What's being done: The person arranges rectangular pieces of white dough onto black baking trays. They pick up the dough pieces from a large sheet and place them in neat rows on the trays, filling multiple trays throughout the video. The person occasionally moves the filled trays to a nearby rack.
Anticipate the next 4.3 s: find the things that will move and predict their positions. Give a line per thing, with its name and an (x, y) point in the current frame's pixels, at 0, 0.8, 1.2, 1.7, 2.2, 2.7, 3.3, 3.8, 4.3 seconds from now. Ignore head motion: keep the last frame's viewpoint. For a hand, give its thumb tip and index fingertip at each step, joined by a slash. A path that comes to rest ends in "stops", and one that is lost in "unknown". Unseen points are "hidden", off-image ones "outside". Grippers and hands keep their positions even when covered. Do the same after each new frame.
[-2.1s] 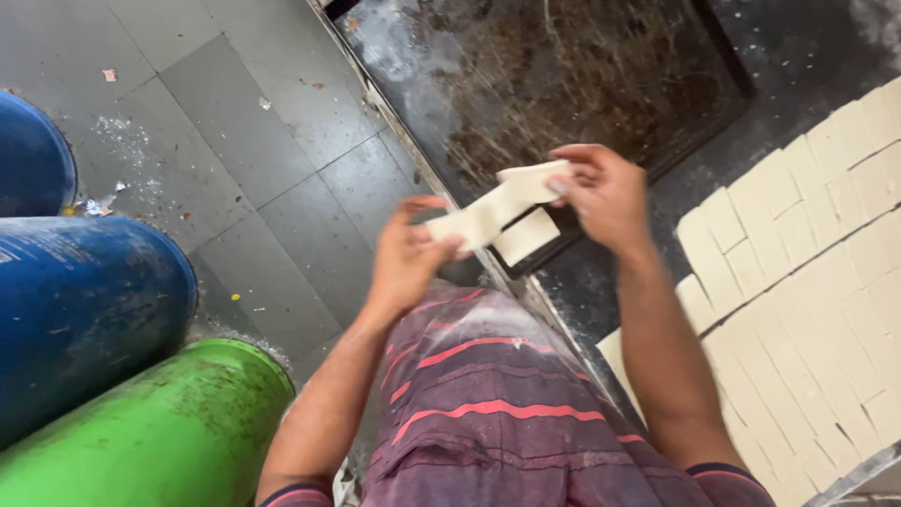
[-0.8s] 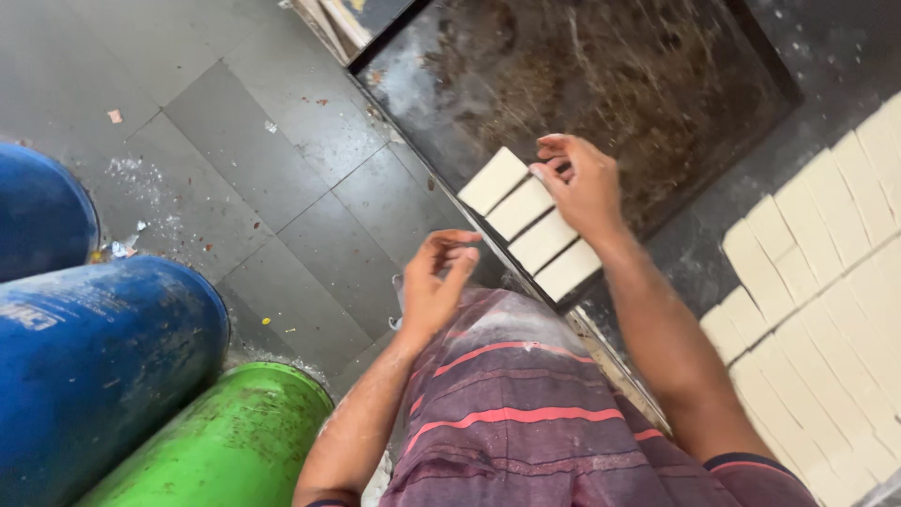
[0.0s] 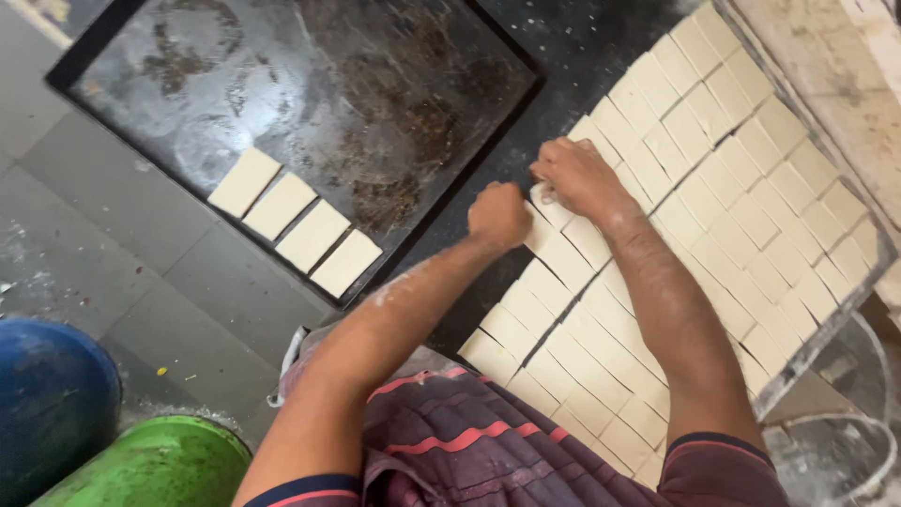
rectangular white dough piece: (552, 206) (179, 164) (177, 158) (181, 170) stops
rectangular white dough piece: (536, 231) (167, 275) (125, 251) (138, 145) stops
rectangular white dough piece: hidden hidden hidden hidden hidden hidden (534, 140) outside outside
rectangular white dough piece: hidden hidden hidden hidden hidden (565, 178) (530, 188) (127, 282) outside
left hand: (525, 216)/(519, 201) (155, 298)/(128, 272) (99, 264)/(98, 242) (78, 221)/(65, 200) (190, 243)/(180, 221) (542, 185)/(533, 158) (524, 201)/(517, 190) (197, 271)/(183, 247) (61, 268)/(52, 241)
right hand: (546, 195)/(537, 180) (198, 150)/(193, 124) (186, 140)/(185, 115) (144, 123)/(140, 93) (207, 136)/(202, 109) (575, 141)/(573, 128) (563, 144)/(561, 128) (186, 64)/(182, 44) (74, 59)/(73, 39)

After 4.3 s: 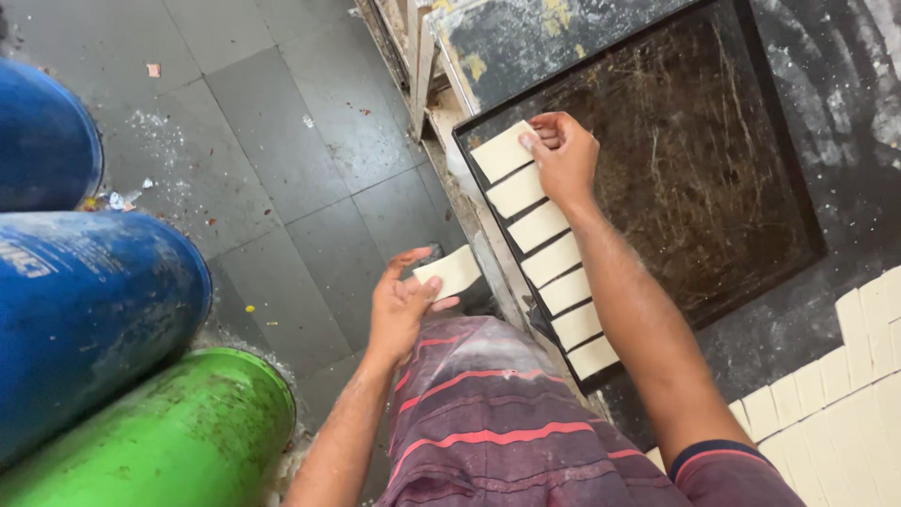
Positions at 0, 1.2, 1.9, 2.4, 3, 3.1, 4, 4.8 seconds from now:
rectangular white dough piece: (448, 272) (481, 65) stops
left hand: (437, 278)/(429, 249) (339, 188)/(340, 158) outside outside outside outside outside outside
right hand: (523, 135)/(531, 122) (587, 122)/(595, 100) (508, 175)/(501, 158) (350, 131)/(340, 117) (284, 157)/(285, 141) (298, 169)/(301, 153) (338, 173)/(345, 159) (392, 202)/(394, 191)

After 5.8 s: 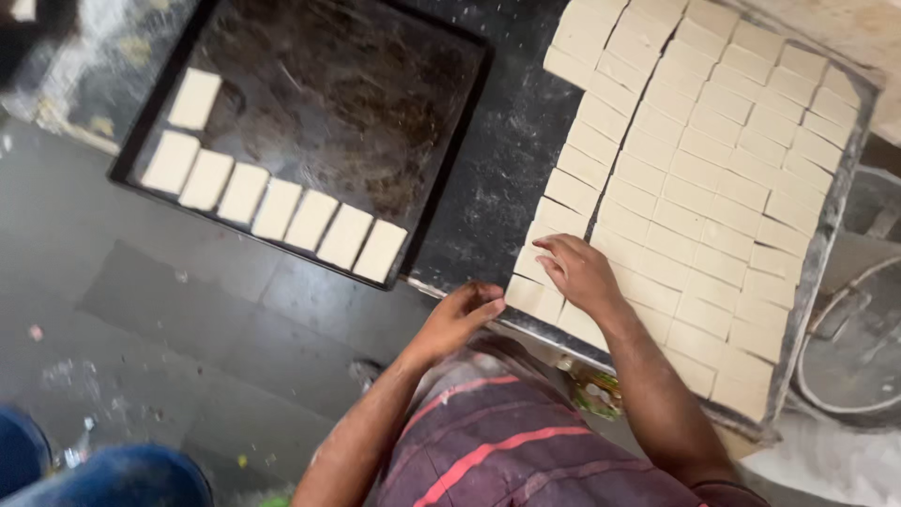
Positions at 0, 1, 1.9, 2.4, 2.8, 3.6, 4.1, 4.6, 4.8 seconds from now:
rectangular white dough piece: (536, 266) (536, 266) (576, 277) (519, 207) (455, 220) (475, 219) stops
rectangular white dough piece: (534, 299) (534, 299) (552, 301) (529, 309) (421, 323) (500, 210) (517, 171) (490, 157) (490, 157)
left hand: (497, 304)/(496, 291) (411, 289)/(397, 279) (539, 295)/(529, 277) (533, 324)/(528, 306) (414, 334)/(412, 326) (462, 229)/(480, 213) (530, 279)/(538, 273) (589, 272)/(574, 262) (603, 281)/(580, 264)
right hand: (539, 261)/(540, 245) (548, 261)/(526, 244) (594, 265)/(585, 250) (532, 205)/(535, 185) (459, 200)/(461, 188) (511, 203)/(507, 182) (518, 165)/(518, 145) (599, 248)/(588, 238) (608, 261)/(592, 251)

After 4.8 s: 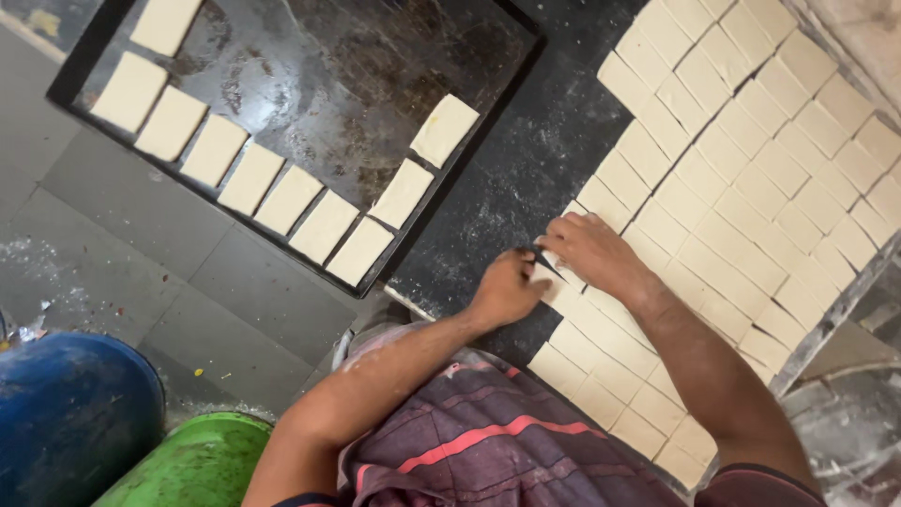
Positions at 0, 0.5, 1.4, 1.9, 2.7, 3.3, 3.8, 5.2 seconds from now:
rectangular white dough piece: (566, 268) (499, 133) (486, 69) stops
rectangular white dough piece: (558, 292) (560, 303) (311, 289) (415, 184) (415, 156) (419, 176) (418, 201) (418, 201)
left hand: (548, 287)/(531, 258) (554, 298)/(559, 278) (334, 286)/(320, 260) outside (203, 390)/(157, 386) (293, 365)/(268, 351) (426, 326)/(424, 304) (364, 330)/(368, 307)
right hand: (560, 264)/(548, 249) (518, 125)/(520, 99) (375, 234)/(360, 200) (420, 153)/(430, 106) (442, 147)/(440, 124) (435, 158)/(435, 139) (524, 169)/(526, 154) (380, 172)/(380, 146)

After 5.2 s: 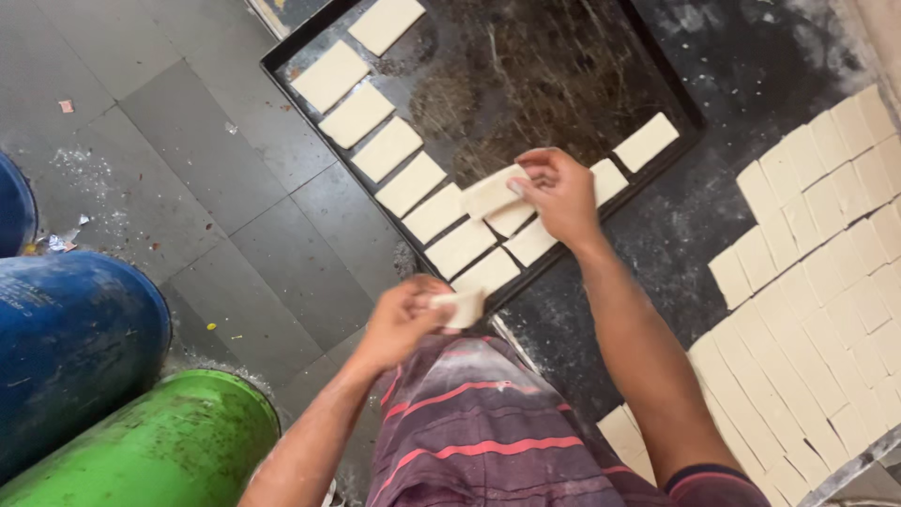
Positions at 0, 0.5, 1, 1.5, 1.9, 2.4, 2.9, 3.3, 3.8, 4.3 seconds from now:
rectangular white dough piece: (459, 307) (453, 249) (475, 157) stops
rectangular white dough piece: hidden hidden hidden hidden (759, 290) (749, 273) (462, 143) (431, 107) (440, 114) (449, 122)
rectangular white dough piece: hidden hidden hidden (759, 302) (746, 301) (713, 295) (404, 247) (351, 185) (397, 65) (420, 81)
left hand: (448, 311)/(451, 293) (413, 230)/(431, 225) (395, 228)/(392, 205) (580, 284)/(581, 272) (714, 301)/(703, 279) (687, 307)/(685, 296) (386, 255)/(378, 229) (345, 195)/(349, 177) (333, 114)/(332, 94) (425, 202)/(428, 180)
right hand: (514, 182)/(522, 161) (505, 159)/(519, 140) (483, 136)/(492, 113) (632, 246)/(643, 233) (745, 281)/(741, 266) (754, 277)/(756, 267) (482, 134)/(488, 113) (447, 92)/(454, 73) (417, 63)/(427, 26) (502, 111)/(512, 88)

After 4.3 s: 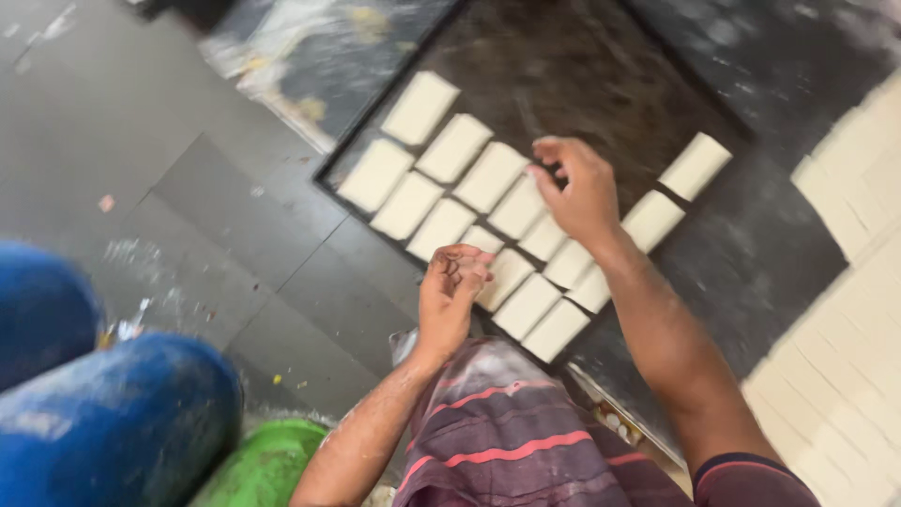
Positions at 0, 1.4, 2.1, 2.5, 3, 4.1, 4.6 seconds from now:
rectangular white dough piece: hidden (813, 136) (590, 224) stops
rectangular white dough piece: hidden (752, 279) (561, 341) (611, 229) (656, 161) (663, 166) (663, 166)
rectangular white dough piece: hidden hidden hidden hidden hidden (759, 152) (550, 207)
rectangular white dough piece: hidden hidden hidden hidden hidden (751, 234) (552, 346)
left hand: (478, 275)/(475, 252) (744, 289)/(736, 279) (547, 340)/(535, 329) (587, 247)/(581, 226) (592, 235)/(582, 214) (752, 249)/(734, 239) (545, 352)/(529, 333)
right hand: (530, 169)/(536, 147) (814, 146)/(831, 136) (613, 207)/(617, 196) (619, 215)/(619, 191) (663, 154)/(682, 132) (785, 149)/(804, 142) (573, 192)/(579, 181)

